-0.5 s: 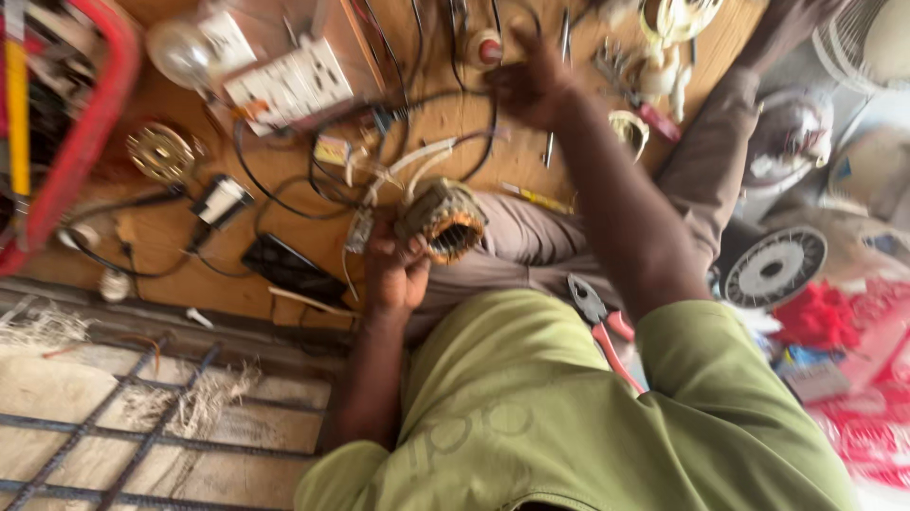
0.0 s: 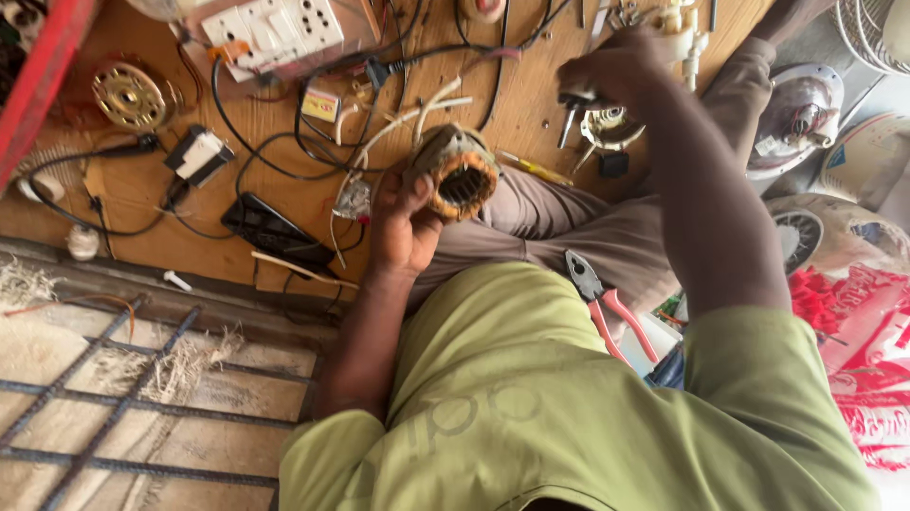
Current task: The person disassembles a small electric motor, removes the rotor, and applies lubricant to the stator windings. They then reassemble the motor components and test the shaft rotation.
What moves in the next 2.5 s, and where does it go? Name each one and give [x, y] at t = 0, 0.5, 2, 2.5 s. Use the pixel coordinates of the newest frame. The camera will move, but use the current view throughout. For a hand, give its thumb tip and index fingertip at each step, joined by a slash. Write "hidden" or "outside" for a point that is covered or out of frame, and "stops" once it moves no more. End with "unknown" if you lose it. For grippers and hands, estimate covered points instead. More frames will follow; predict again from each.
motor stator with copper windings: [456, 175] [562, 186] [599, 228] [607, 226]
motor rotor with long steel shaft: [579, 91] [690, 222] [631, 281] [638, 279]
left hand: [423, 181]/[428, 146] [511, 181]/[542, 153] [559, 215]/[585, 184] [562, 217]/[590, 189]
right hand: [573, 76]/[590, 78] [666, 278]/[733, 196] [701, 335]/[708, 312] [661, 320]/[706, 295]

